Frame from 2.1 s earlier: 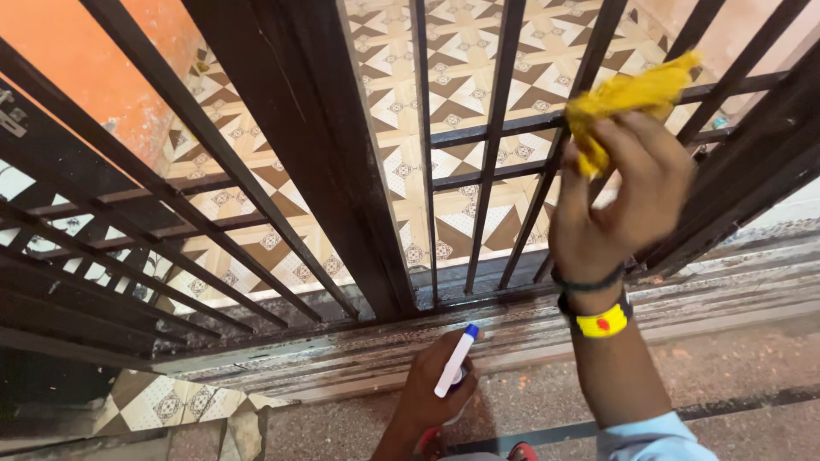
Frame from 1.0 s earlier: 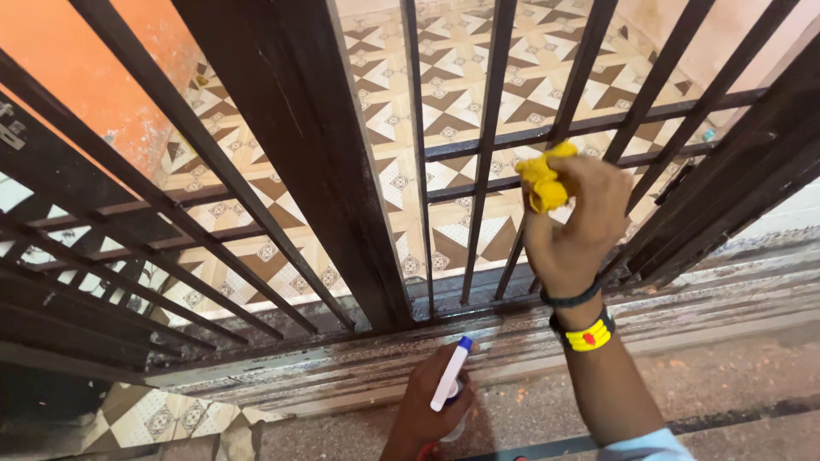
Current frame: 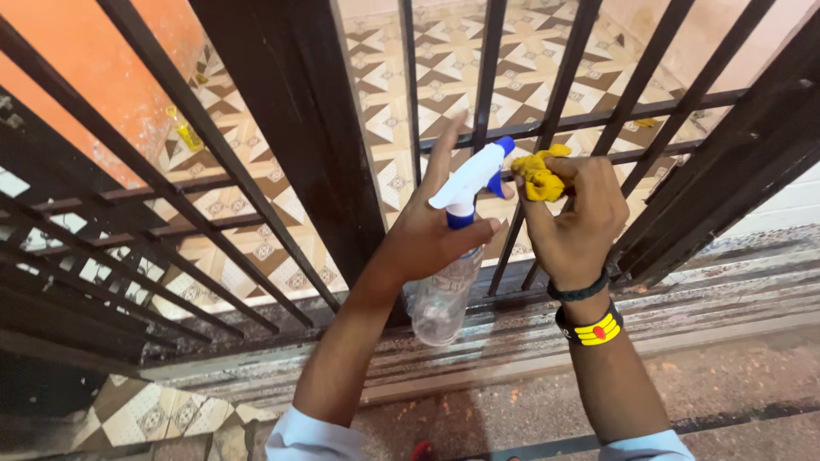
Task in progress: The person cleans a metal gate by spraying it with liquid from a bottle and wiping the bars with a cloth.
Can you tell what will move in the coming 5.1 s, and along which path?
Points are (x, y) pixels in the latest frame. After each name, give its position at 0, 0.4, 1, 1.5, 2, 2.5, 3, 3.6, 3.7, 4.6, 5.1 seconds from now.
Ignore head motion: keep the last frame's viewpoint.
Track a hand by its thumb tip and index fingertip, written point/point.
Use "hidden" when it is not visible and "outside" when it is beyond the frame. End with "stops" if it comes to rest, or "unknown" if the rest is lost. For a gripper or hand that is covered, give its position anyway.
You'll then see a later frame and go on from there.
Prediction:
clear spray bottle with white and blue trigger head: (455, 250) (457, 254) (453, 252) (454, 246) (448, 244) (447, 246) (449, 245) (445, 243) (446, 248) (379, 239) (429, 235)
yellow cloth: (541, 174) (535, 192) (563, 192) (596, 172) (593, 180) (650, 164) (649, 177) (720, 145) (754, 112) (603, 140) (707, 127)
left hand: (497, 228)/(461, 116) (488, 228)/(468, 130) (480, 231)/(459, 130) (481, 223)/(454, 120) (474, 223)/(450, 118) (474, 223)/(442, 120) (471, 225)/(441, 125) (468, 225)/(438, 126) (469, 227)/(439, 129) (399, 220)/(355, 120) (452, 218)/(423, 125)
right hand: (522, 175)/(551, 166) (521, 198)/(543, 185) (551, 200)/(571, 177) (577, 169)/(608, 156) (574, 178)/(600, 165) (635, 161)/(662, 157) (632, 177)/(657, 163) (708, 142)/(730, 153) (738, 116)/(755, 128) (590, 146)/(610, 147) (684, 119)/(714, 128)

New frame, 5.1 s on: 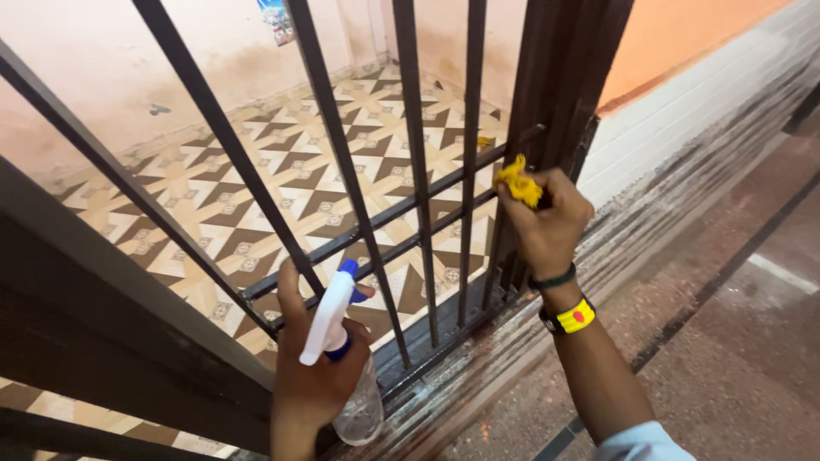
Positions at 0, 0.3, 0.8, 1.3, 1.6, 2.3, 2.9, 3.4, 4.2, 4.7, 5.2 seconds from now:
clear spray bottle with white and blue trigger head: (342, 361) (346, 365) (363, 373) (382, 361) stops
yellow cloth: (519, 183) (528, 176) (540, 197) (541, 199) (512, 219) (517, 217) (515, 225) (515, 232) (486, 239) (523, 218) (523, 217)
left hand: (358, 334)/(296, 259) (363, 337)/(290, 258) (370, 357)/(297, 268) (399, 336)/(323, 261) (403, 331)/(333, 253) (403, 335)/(329, 260) (406, 336)/(331, 260) (403, 337)/(332, 261) (400, 334)/(329, 259) (400, 338)/(328, 262) (394, 344)/(320, 261)
right hand: (501, 182)/(523, 183) (509, 175)/(528, 173) (518, 198)/(545, 198) (521, 204)/(540, 198) (495, 220)/(513, 213) (500, 222)/(518, 212) (500, 225)/(524, 219) (497, 232)/(532, 230) (493, 254)/(490, 230) (526, 233)/(526, 210) (531, 237)/(523, 211)

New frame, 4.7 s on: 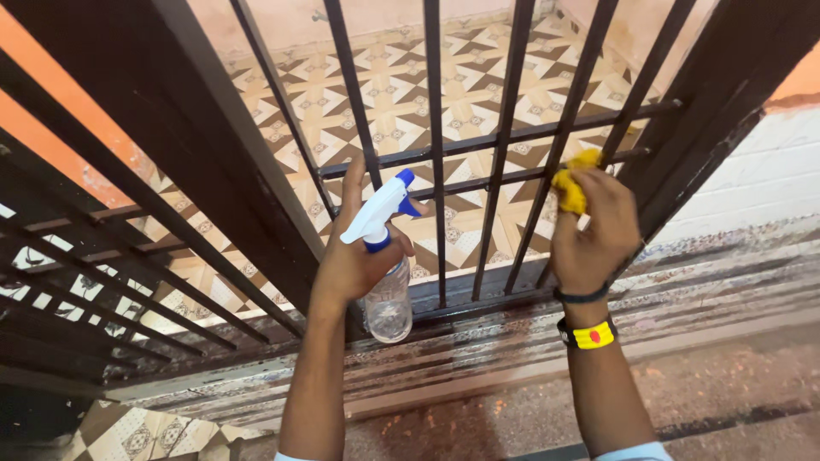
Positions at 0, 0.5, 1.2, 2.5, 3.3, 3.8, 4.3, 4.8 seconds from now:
clear spray bottle with white and blue trigger head: (382, 260) (383, 259) (374, 257) (367, 260) (381, 252) (433, 213) (454, 198) (464, 199)
yellow cloth: (573, 181) (576, 181) (626, 169) (621, 159) (618, 164) stops
left hand: (401, 244)/(363, 152) (395, 247)/(357, 147) (385, 242)/(349, 150) (378, 246)/(337, 154) (407, 232)/(356, 140) (461, 192)/(457, 130) (486, 156)/(468, 90) (479, 162)/(465, 118)
right hand: (571, 199)/(577, 171) (577, 206)/(576, 173) (625, 192)/(639, 156) (624, 176)/(637, 143) (618, 185)/(630, 147) stops

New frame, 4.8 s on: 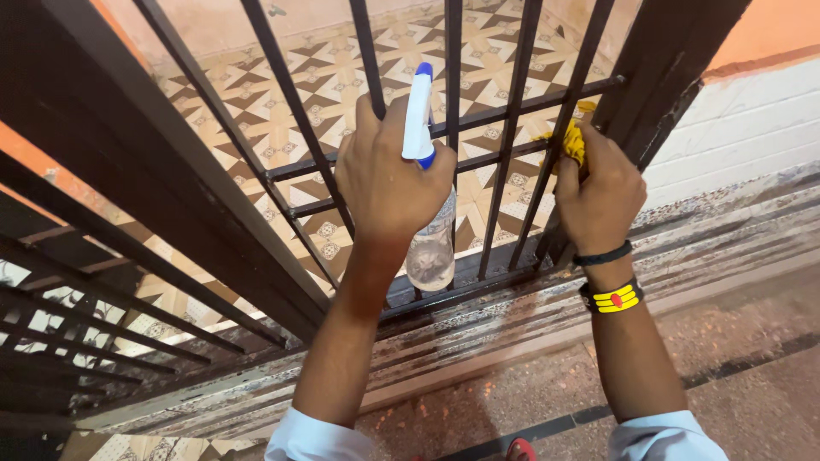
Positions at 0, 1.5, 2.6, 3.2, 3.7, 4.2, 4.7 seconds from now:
clear spray bottle with white and blue trigger head: (425, 186) (420, 165) (418, 167) stops
yellow cloth: (573, 141) (560, 137) (516, 139) stops
left hand: (436, 147)/(417, 103) (417, 129)/(405, 74) (422, 129)/(400, 90) (425, 132)/(398, 84) (436, 135)/(395, 82) (440, 126)/(397, 90) (435, 124)/(397, 91)
right hand: (573, 155)/(580, 126) (565, 149)/(571, 115) (508, 166)/(514, 125) (502, 167)/(517, 118) (495, 173)/(513, 125) (493, 175)/(512, 123) (485, 182)/(514, 127)

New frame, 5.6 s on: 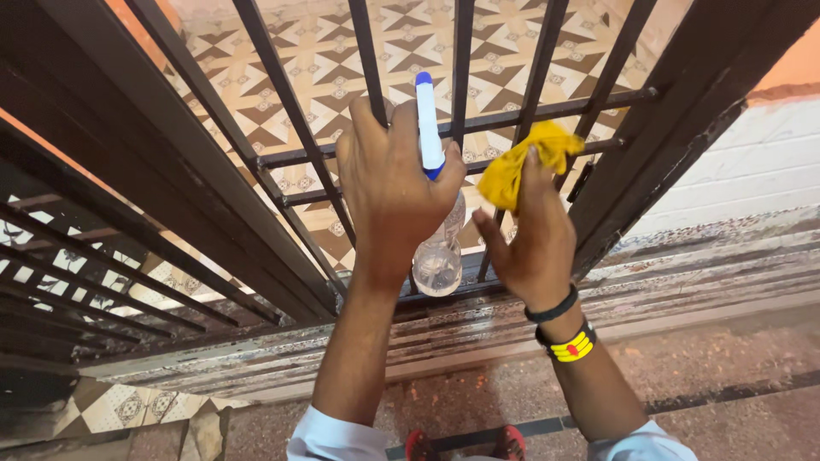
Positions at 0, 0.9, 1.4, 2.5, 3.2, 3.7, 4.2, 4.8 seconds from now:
yellow cloth: (525, 161) (513, 183) (518, 161) (612, 100) (587, 152) (599, 113) (681, 90) (652, 120)
right hand: (476, 210)/(531, 151) (503, 210)/(507, 184) (516, 187)/(521, 164) (609, 138)/(628, 101) (572, 170)/(589, 165) (575, 140)/(600, 117) (649, 109)/(695, 74) (633, 127)/(647, 113)

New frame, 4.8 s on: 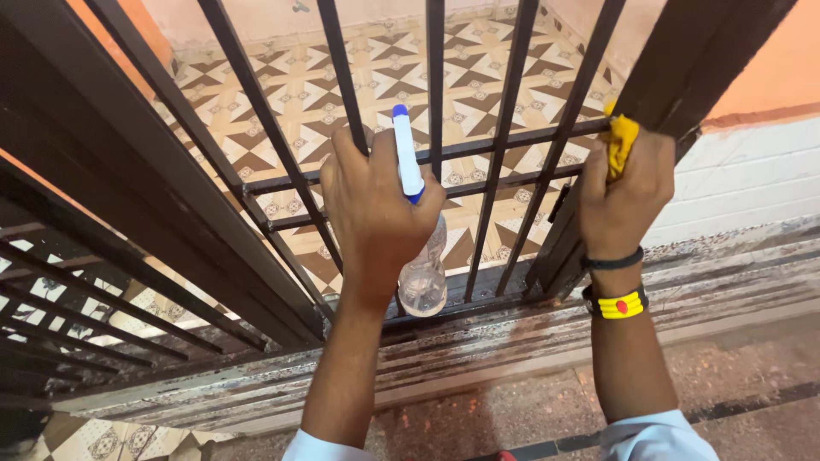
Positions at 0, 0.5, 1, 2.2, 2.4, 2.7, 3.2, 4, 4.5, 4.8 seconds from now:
yellow cloth: (621, 141) (611, 158) (588, 196) (528, 299) (537, 298) (552, 280) (514, 288) (507, 294) (510, 296) (507, 302)
right hand: (605, 147)/(616, 134) (597, 160)/(613, 143) (578, 199)/(592, 176) (521, 305)/(530, 283) (529, 299)/(528, 284) (540, 284)/(554, 272) (516, 304)/(507, 278) (512, 314)/(503, 285) (516, 316)/(507, 280) (514, 324)/(505, 285)

